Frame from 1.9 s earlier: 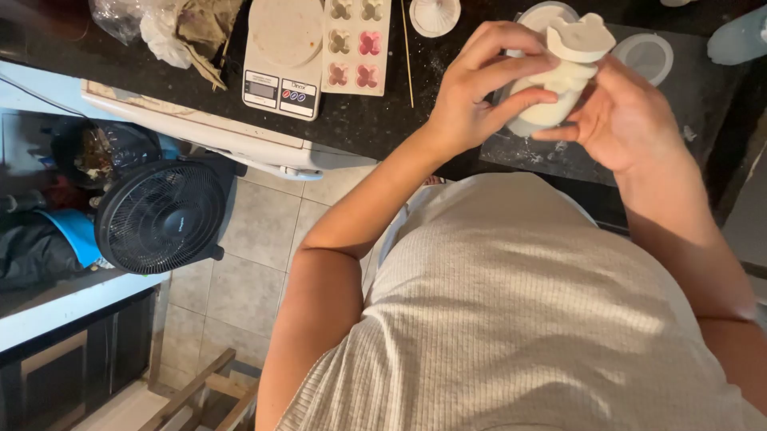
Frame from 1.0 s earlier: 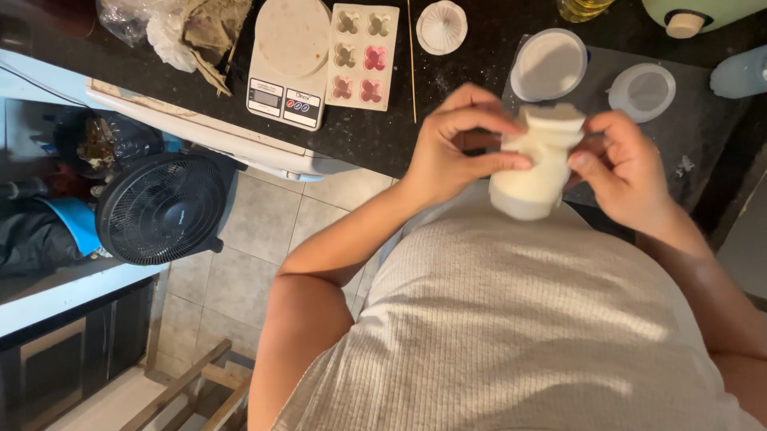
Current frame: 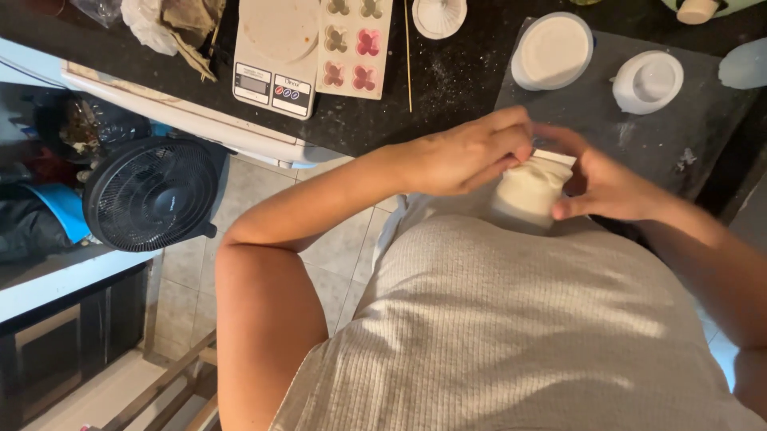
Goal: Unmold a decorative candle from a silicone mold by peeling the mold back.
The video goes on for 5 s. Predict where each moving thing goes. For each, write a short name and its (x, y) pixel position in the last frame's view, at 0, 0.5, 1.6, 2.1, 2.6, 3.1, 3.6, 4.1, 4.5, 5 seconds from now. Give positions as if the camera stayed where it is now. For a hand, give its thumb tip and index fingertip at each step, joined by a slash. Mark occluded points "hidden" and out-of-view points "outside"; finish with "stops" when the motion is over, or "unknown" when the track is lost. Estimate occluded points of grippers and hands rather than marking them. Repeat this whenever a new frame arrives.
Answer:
white silicone mold with candle inside: (531, 190) (561, 156) (614, 78) (594, 81) (601, 98) (590, 91) (576, 64) (588, 47) (589, 36) (582, 42)
left hand: (519, 157)/(514, 167) (543, 126)/(529, 134) (589, 135)/(565, 62) (575, 61)/(555, 65) (578, 86)/(548, 84) (583, 110)/(552, 61) (562, 84)/(526, 60) (584, 87)/(536, 64) (561, 35)/(547, 38) (564, 86)/(534, 71)
right hand: (555, 213)/(534, 128) (556, 183)/(569, 22) (614, 105)/outside (607, 91)/outside (619, 100)/outside (582, 165)/(578, 17) (533, 114)/(558, 46) (544, 110)/(578, 14) (531, 87)/(577, 4) (529, 91)/(592, 7)

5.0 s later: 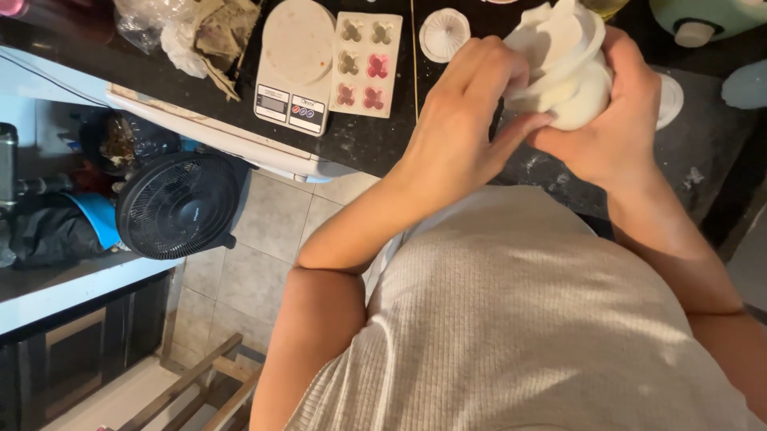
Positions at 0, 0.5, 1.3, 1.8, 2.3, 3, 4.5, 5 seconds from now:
white silicone mold with candle inside: (563, 67) (564, 64) (599, 34) (521, 42) (526, 44) (531, 57) (517, 63) (500, 54)
left hand: (544, 106)/(514, 93) (544, 89)/(513, 102) (532, 101)/(520, 23) (555, 98)/(535, 20) (550, 94)/(505, 40) (527, 74)/(541, 36) (535, 95)/(515, 43) (519, 40)/(510, 22)
right hand: (521, 111)/(577, 36) (527, 102)/(576, 35) (535, 87)/outside (548, 46)/(556, 4) (563, 62)/(593, 48) (596, 67)/(619, 67) (581, 70)/(577, 72) (529, 89)/(534, 114)

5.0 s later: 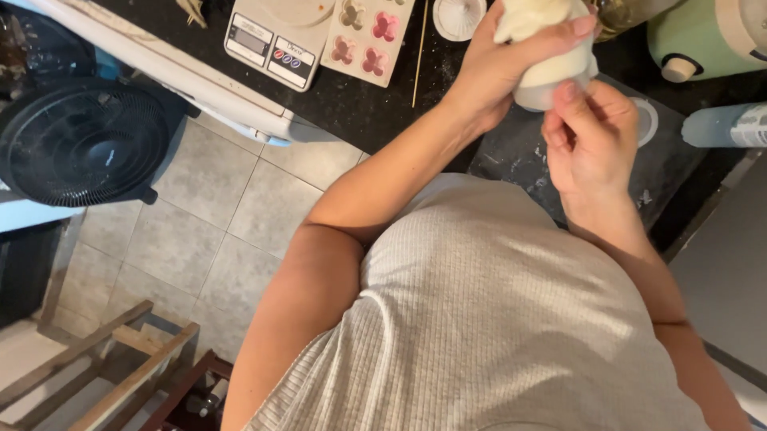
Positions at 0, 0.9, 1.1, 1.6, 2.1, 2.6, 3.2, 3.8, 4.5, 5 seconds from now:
white silicone mold with candle inside: (549, 42) (555, 51) (564, 49) (559, 46) (595, 60) (584, 29) (590, 64) (549, 111) (551, 142) (538, 141)
left hand: (585, 31)/(569, 9) (596, 26)/(565, 18) (611, 32)/(581, 23) (610, 94)/(612, 28) (606, 127)/outside (613, 83)/(575, 6) (586, 129)/outside (528, 119)/(506, 134) (547, 151)/(522, 177) (520, 146)/(508, 164)
right hand: (566, 86)/(560, 114) (549, 109)/(551, 138) (559, 104)/(552, 122) (642, 78)/(654, 90) (606, 79)/(642, 44) (610, 90)/(602, 74) (531, 127)/outside (515, 111)/(580, 82) (570, 138)/(567, 126) (566, 139)/(561, 135)

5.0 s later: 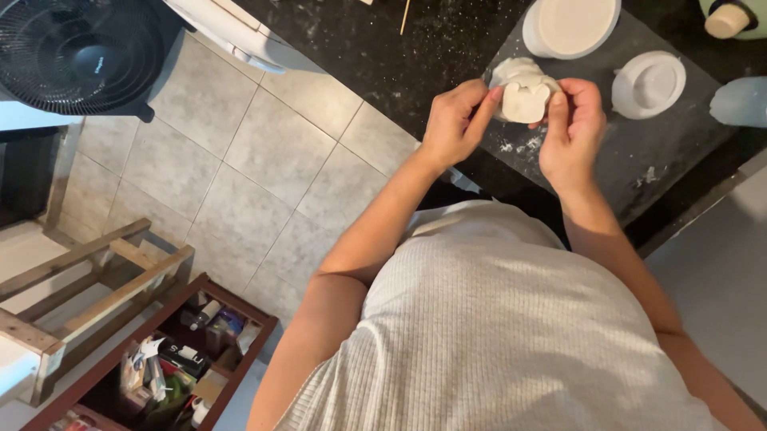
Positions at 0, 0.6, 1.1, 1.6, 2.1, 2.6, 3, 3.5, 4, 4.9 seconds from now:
white silicone mold with candle inside: (524, 91) (521, 96) (521, 101) (514, 117) (518, 130) (546, 102) (553, 99) (549, 121) (550, 137) (555, 127)
left hand: (497, 93)/(483, 115) (492, 94)/(476, 108) (485, 89)/(466, 113) (488, 97)/(469, 99) (482, 147)/(487, 117) (504, 135)/(475, 137) (497, 133)/(468, 133) (509, 175)/(472, 154) (508, 168)/(472, 162) (504, 154)/(476, 160)
right hand: (559, 93)/(555, 88) (562, 88)/(556, 92) (549, 104)/(547, 97) (550, 111)/(547, 110) (545, 162)/(549, 144) (568, 141)/(604, 143) (587, 143)/(615, 141) (592, 148)/(619, 151) (577, 171)/(607, 171) (589, 161)/(614, 165)

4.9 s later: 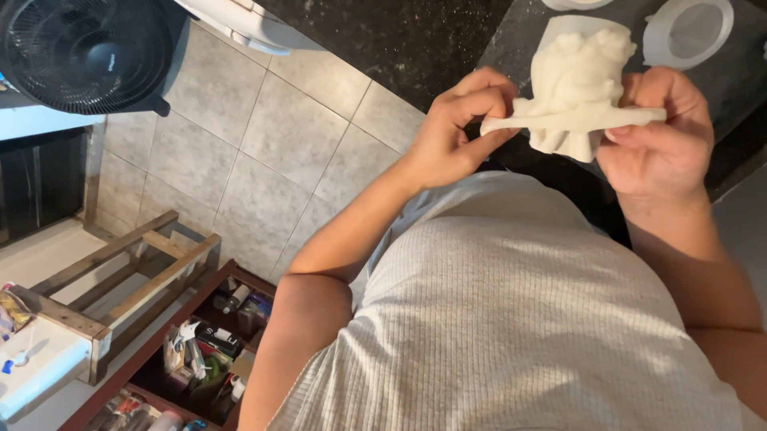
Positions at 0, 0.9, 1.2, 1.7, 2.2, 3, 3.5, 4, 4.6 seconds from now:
white silicone mold with candle inside: (576, 90) (584, 60) (589, 70) (589, 63) (584, 78) (587, 85) (602, 103) (645, 46) (650, 20)
left hand: (518, 125)/(487, 133) (536, 120)/(505, 123) (532, 124)/(500, 118) (522, 105)/(498, 102) (518, 114)/(490, 116) (522, 96)/(514, 119) (524, 89)/(525, 101) (552, 53)/(541, 54) (565, 45)/(567, 41)
right hand: (618, 126)/(648, 129) (626, 99)/(643, 95) (617, 131)/(647, 113) (595, 113)/(630, 108) (645, 94)/(641, 85) (652, 72)/(642, 104) (692, 117)/(604, 55) (719, 36)/outside (639, 74)/(674, 31)

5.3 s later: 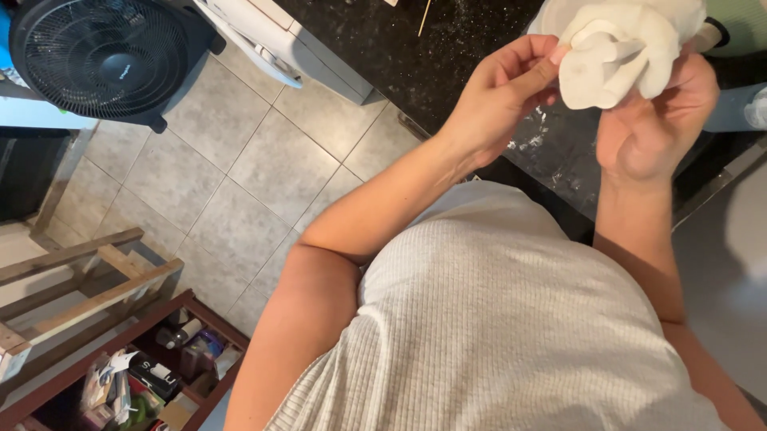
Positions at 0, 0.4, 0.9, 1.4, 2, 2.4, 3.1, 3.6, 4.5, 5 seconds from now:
white silicone mold with candle inside: (626, 48) (631, 40) (632, 44) (642, 37) (624, 36) (613, 41) (625, 36) (629, 33) (663, 47) (677, 64)
left hand: (560, 53)/(568, 62) (558, 54)/(567, 58) (559, 51)/(563, 54) (580, 55)/(576, 49) (607, 55)/(616, 29) (592, 56)/(580, 49) (600, 68)/(623, 48) (616, 23)/outside (603, 20)/(605, 43) (600, 96)/(619, 77)
right hand: (624, 82)/(637, 78) (625, 71)/(656, 79) (641, 76)/(660, 83) (663, 60)/(634, 21) (671, 31)/(636, 20) (647, 45)/(629, 27) (662, 40)/(638, 25) (613, 61)/(645, 41) (595, 38)/outside (625, 67)/(716, 11)

